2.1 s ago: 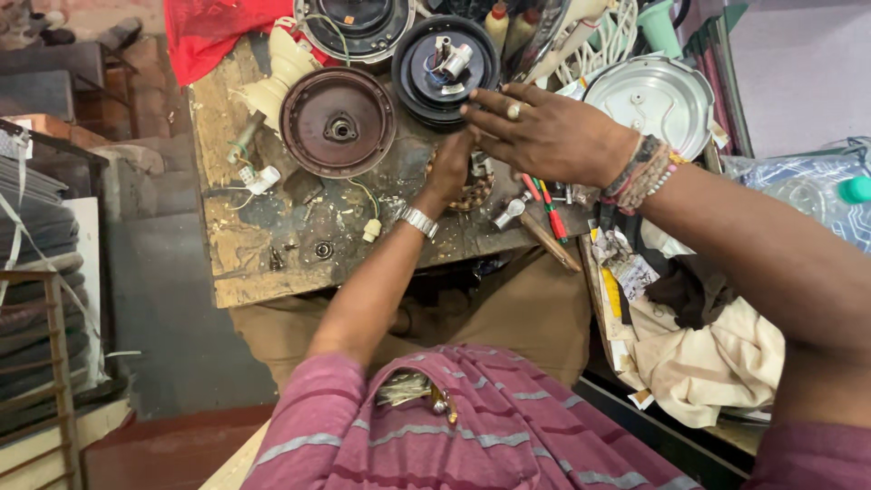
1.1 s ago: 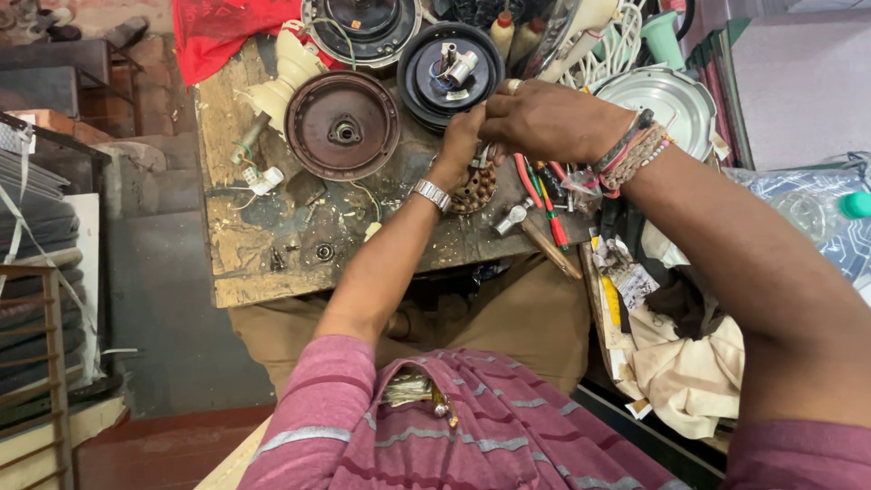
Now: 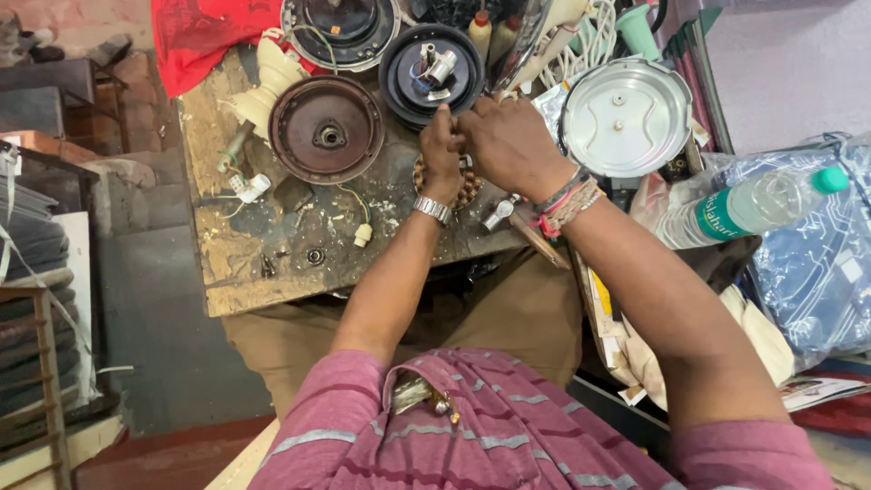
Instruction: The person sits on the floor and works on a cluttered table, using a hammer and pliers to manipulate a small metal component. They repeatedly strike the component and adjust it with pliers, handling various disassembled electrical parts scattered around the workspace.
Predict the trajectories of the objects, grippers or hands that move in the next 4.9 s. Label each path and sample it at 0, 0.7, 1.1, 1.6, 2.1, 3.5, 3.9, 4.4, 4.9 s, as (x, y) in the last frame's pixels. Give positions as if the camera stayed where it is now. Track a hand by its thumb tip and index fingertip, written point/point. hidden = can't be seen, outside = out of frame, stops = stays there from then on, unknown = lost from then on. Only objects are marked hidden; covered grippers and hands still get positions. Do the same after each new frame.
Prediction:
left hand: (440, 107)/(451, 132) (441, 109)/(466, 108) (484, 160)/(463, 119) (479, 153)/(456, 125) (424, 125)/(455, 116) (476, 171)/(458, 125) (471, 174)/(462, 127) (476, 165)/(454, 151) (461, 189)/(454, 134)
right hand: (470, 144)/(473, 135) (469, 112)/(478, 110) (475, 127)/(467, 115) (447, 114)/(467, 115) (461, 131)/(470, 120) (463, 113)/(479, 107) (460, 118)/(477, 110) (453, 98)/(476, 110) (461, 158)/(469, 138)

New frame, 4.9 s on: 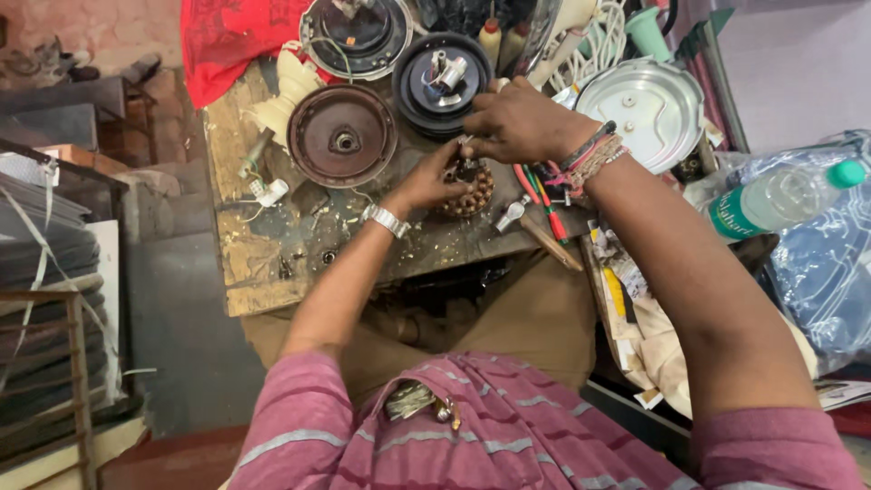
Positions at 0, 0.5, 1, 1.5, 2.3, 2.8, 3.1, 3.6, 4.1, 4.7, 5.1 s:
metal bearing puller: (467, 150) (467, 146) (464, 160) (458, 154) (469, 138) (467, 147) (457, 153) (462, 150) (457, 176) (464, 167) (456, 158)
left hand: (471, 188)/(465, 135) (469, 179)/(472, 141) (483, 171)/(460, 148) (442, 100)/(477, 118) (470, 148)/(469, 127) (488, 168)/(461, 145) (480, 176)/(453, 135) (488, 154)/(468, 132) (483, 193)/(473, 159) (491, 170)/(467, 138) (474, 180)/(474, 147)
right hand: (469, 156)/(477, 137) (470, 154)/(480, 134) (451, 114)/(481, 128) (456, 147)/(458, 134) (461, 112)/(478, 107) (460, 111)/(484, 114) (451, 127)/(470, 121) (458, 132)/(475, 129) (452, 166)/(463, 159) (453, 130)/(470, 133) (455, 162)/(462, 151)

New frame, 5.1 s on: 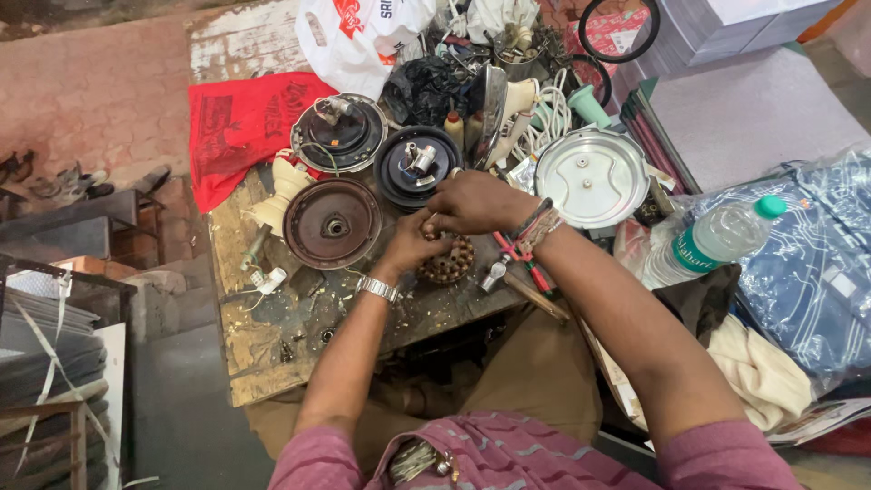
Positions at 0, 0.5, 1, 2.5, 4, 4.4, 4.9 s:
left hand: (454, 243)/(451, 215) (460, 241)/(436, 218) (455, 224)/(440, 214) (454, 234)/(446, 223) (452, 240)/(442, 221) (463, 237)/(438, 204) (468, 225)/(438, 205)
right hand: (431, 228)/(437, 219) (421, 220)/(442, 216) (422, 219)/(441, 215) (415, 229)/(429, 221) (420, 212)/(437, 210) (425, 208)/(444, 204) (415, 207)/(448, 213)

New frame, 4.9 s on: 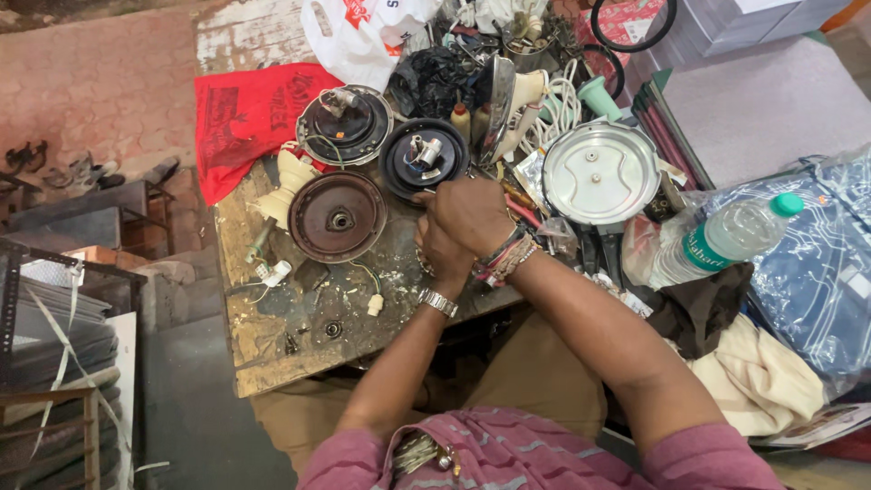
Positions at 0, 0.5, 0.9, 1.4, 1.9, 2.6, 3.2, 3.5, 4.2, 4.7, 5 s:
metal bearing puller: (439, 224) (438, 218) (450, 216) (454, 216) (451, 213) (444, 210) (442, 209) (444, 210) (442, 206) (489, 171) (506, 165)
left hand: (472, 224)/(442, 203) (466, 232)/(452, 214) (473, 227)/(453, 196) (473, 234)/(457, 203) (472, 234)/(456, 199) (465, 232)/(446, 197) (466, 231)/(444, 197) (464, 233)/(445, 197) (452, 250)/(436, 194) (415, 276)/(395, 252) (452, 297)/(417, 255)
right hand: (418, 206)/(451, 213) (426, 198)/(454, 197) (449, 197)/(458, 175) (462, 202)/(444, 190) (457, 191)/(475, 186) (445, 191)/(465, 185) (441, 186)/(464, 166) (474, 201)/(440, 188) (467, 206)/(460, 205) (514, 168)/(509, 159) (526, 166)/(524, 160)

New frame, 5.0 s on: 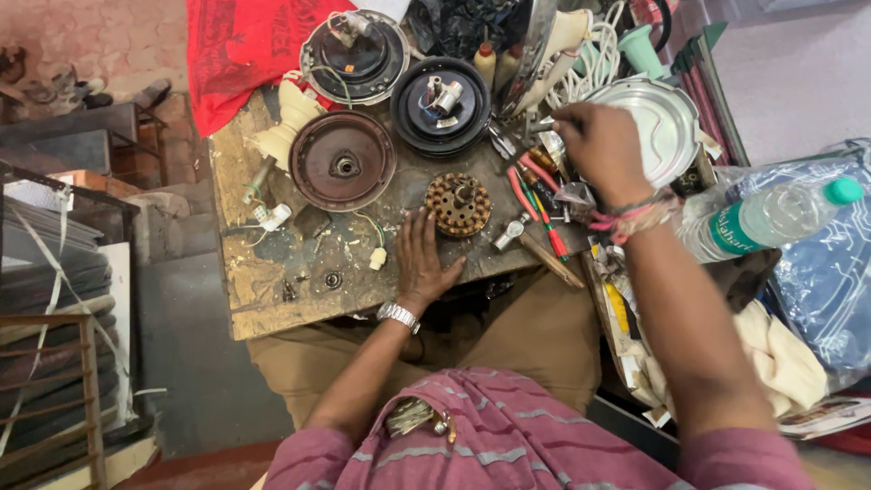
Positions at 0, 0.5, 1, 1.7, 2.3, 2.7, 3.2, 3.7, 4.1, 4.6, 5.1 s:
metal bearing puller: (544, 131) (511, 179) stops
small steel ball bearing: (464, 195) (464, 195) (469, 194) (475, 186) (471, 185) (415, 227) (395, 206) stops
dark brown rag: hidden (717, 290) (717, 290) (717, 290) (717, 290) (717, 290) (717, 290) (717, 290) (713, 292) (508, 254) (533, 238)
left hand: (462, 259)/(429, 214) (461, 257)/(428, 213) (463, 257)/(432, 213) (462, 257)/(431, 213) (462, 256)/(430, 213) (460, 258)/(447, 221) (463, 263)/(441, 218) (460, 258)/(431, 215) (460, 272)/(433, 231) (481, 242)/(509, 233) (496, 236)/(489, 199)
right hand: (558, 125)/(556, 118) (559, 214)/(560, 201) (480, 173)/(457, 191) (502, 163)/(472, 184) (512, 162)/(470, 183) (434, 209)/(416, 226) (487, 203)/(460, 213) (611, 266)/(626, 250) (716, 308)/(736, 294) (489, 278)/(506, 226) (561, 228)/(537, 202)

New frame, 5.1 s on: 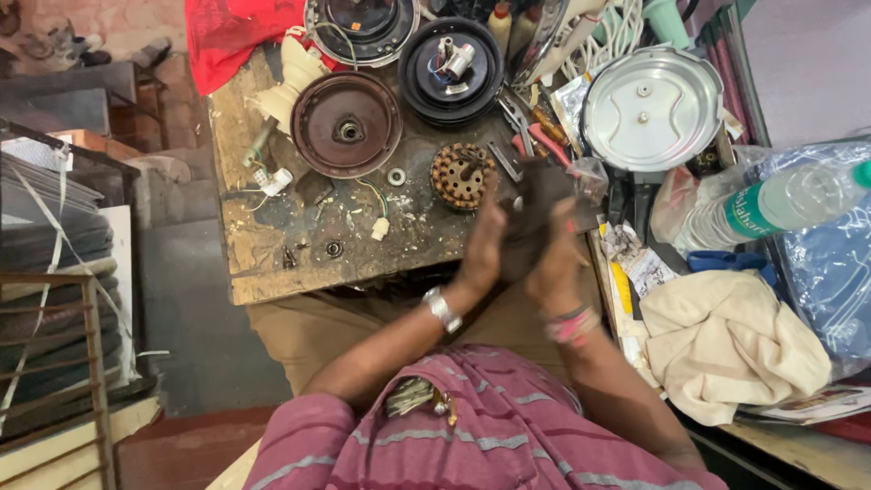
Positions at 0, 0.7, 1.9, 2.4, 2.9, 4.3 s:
dark brown rag: (535, 218) (499, 219) (452, 175) (464, 166) (430, 182) (534, 274)
left hand: (496, 215)/(491, 176) (485, 175)/(518, 168) (461, 195)/(429, 160) (456, 174)/(454, 166) (450, 176)/(425, 160) (443, 179)/(439, 174)
right hand: (565, 208)/(542, 180) (499, 226)/(515, 181) (466, 311)/(469, 270) (469, 325)/(460, 302) (470, 295)/(478, 254) (534, 280)/(545, 257)

